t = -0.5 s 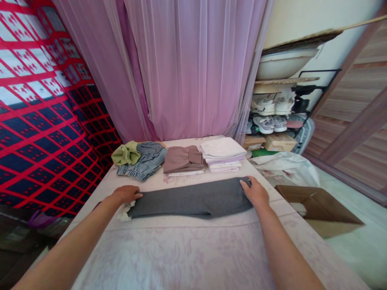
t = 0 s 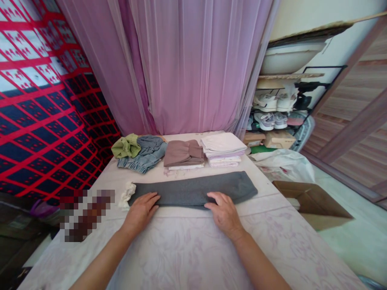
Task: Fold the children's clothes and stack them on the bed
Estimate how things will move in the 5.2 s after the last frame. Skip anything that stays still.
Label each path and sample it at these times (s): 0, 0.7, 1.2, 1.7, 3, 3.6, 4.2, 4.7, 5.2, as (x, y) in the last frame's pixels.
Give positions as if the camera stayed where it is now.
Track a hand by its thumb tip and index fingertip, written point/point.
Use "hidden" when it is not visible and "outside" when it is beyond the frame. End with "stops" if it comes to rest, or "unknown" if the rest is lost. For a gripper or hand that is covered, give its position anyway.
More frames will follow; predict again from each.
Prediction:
left hand: (158, 206)/(161, 198) (170, 209)/(176, 200) (214, 206)/(213, 209) (212, 204)/(210, 215) (206, 208)/(205, 214) (172, 199)/(170, 205) (131, 195)/(131, 206) (133, 202)/(134, 211) (129, 191)/(125, 193)
right hand: (213, 205)/(205, 206) (231, 203)/(224, 198) (253, 184)/(253, 188) (253, 186)/(252, 191) (226, 193)/(227, 183) (201, 196)/(201, 186) (201, 196)/(201, 187) (206, 193)/(204, 186) (248, 182)/(255, 180)

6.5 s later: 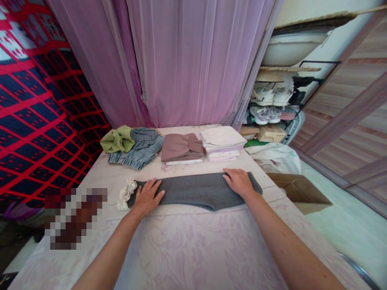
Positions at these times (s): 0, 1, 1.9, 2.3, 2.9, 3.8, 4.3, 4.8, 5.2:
left hand: (161, 190)/(160, 181) (153, 183)/(156, 178) (162, 193)/(162, 181) (159, 192)/(158, 181) (158, 192)/(158, 180) (217, 211)/(215, 200) (219, 211)/(213, 193) (216, 202)/(213, 192) (216, 202)/(212, 188)
right hand: (224, 175)/(223, 171) (227, 172)/(223, 169) (196, 201)/(192, 187) (201, 200)/(196, 187) (239, 187)/(233, 182) (248, 183)/(254, 186) (252, 181)/(254, 178) (254, 181)/(253, 178) (250, 182)/(252, 178)

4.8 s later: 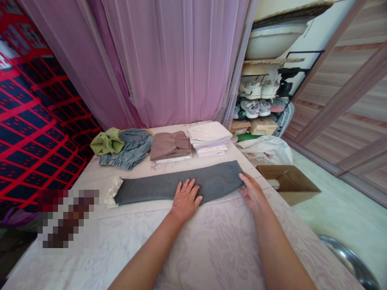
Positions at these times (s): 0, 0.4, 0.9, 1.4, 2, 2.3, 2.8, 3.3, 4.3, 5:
dark gray leggings with white lace cuffs: (183, 180) (183, 181) (179, 183) (178, 187) (177, 187) (177, 188) (180, 185) (176, 186) (193, 185) (196, 184)
left hand: (202, 196)/(200, 187) (202, 196)/(200, 184) (202, 196)/(200, 184) (166, 197)/(166, 186) (118, 201)/(101, 193) (121, 200)/(109, 191) (120, 200)/(112, 196) (133, 180)/(128, 168) (169, 192)/(162, 173) (169, 199)/(177, 186)
right hand: (237, 174)/(238, 171) (233, 175)/(236, 171) (213, 172)/(217, 165) (225, 178)/(237, 167) (187, 191)/(186, 183) (231, 182)/(236, 174) (155, 212)/(155, 196) (161, 194)/(159, 185) (195, 173)/(195, 163) (201, 177)/(201, 161)

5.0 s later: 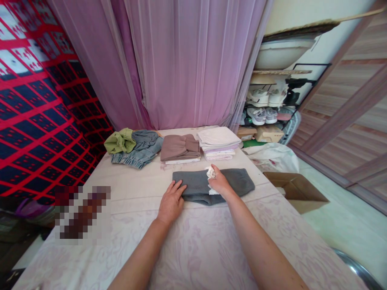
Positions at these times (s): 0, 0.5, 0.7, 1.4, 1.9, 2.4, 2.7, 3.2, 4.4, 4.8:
dark gray leggings with white lace cuffs: (204, 185) (203, 184) (203, 184) (204, 186) (205, 186) (202, 184) (195, 159) (188, 176) (187, 180) (188, 181)
left hand: (179, 198)/(186, 185) (190, 178)/(190, 170) (191, 181)/(191, 173) (186, 178)/(184, 175) (186, 178)/(186, 173) (181, 177)/(181, 175) (166, 161)/(171, 158) (161, 183)/(154, 168) (130, 193)/(142, 184) (123, 192)/(136, 181)
right hand: (210, 179)/(210, 163) (210, 178)/(210, 163) (208, 171)/(208, 158) (205, 177)/(205, 172) (229, 176)/(227, 172) (225, 170)/(224, 166) (229, 156)/(222, 151) (220, 183)/(212, 182) (242, 184)/(233, 181) (247, 188)/(238, 184)

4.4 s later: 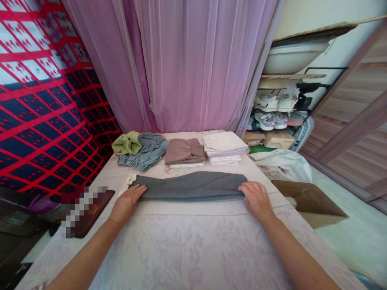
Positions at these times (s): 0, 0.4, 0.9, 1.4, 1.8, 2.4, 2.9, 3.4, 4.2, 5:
dark gray leggings with white lace cuffs: (190, 186) (192, 187) (192, 193) (192, 192) (191, 193) (191, 193) (188, 195) stops
left hand: (133, 196)/(145, 188) (127, 196)/(139, 185) (135, 207)/(141, 200) (160, 208)/(162, 207) (160, 210)/(162, 209) (169, 197)/(172, 192) (174, 200)/(175, 187) (174, 202)/(176, 189) (175, 203)/(176, 189) (175, 203)/(179, 192)
right hand: (248, 194)/(239, 190) (253, 198)/(244, 193) (248, 202)/(237, 196) (237, 204)/(232, 203) (239, 206)/(234, 207) (216, 187)/(214, 188) (200, 185)/(198, 181) (198, 179)/(193, 179) (199, 188)/(200, 186) (194, 189)/(193, 179)

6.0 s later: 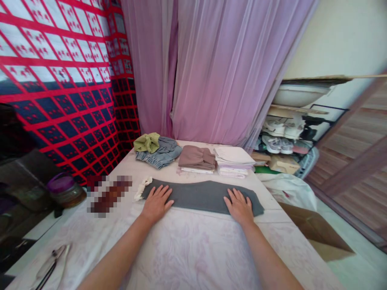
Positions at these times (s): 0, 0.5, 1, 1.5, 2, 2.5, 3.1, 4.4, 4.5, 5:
dark gray leggings with white lace cuffs: (197, 197) (196, 196) (197, 197) (199, 197) (218, 197) stops
left hand: (173, 201)/(173, 191) (148, 191)/(142, 191) (148, 184)/(146, 184) (156, 179)/(149, 173) (190, 188)/(191, 171) (196, 201)/(193, 180) (192, 190)/(191, 181) (179, 205)/(187, 189) (181, 203)/(188, 189) (180, 202)/(185, 187)
right hand: (226, 198)/(228, 190) (194, 202)/(192, 190) (179, 211)/(178, 196) (177, 211)/(174, 200) (208, 182)/(203, 182) (207, 190)/(206, 183) (214, 195)/(215, 184) (218, 193)/(223, 184) (218, 193)/(222, 185) (219, 192)/(221, 181)

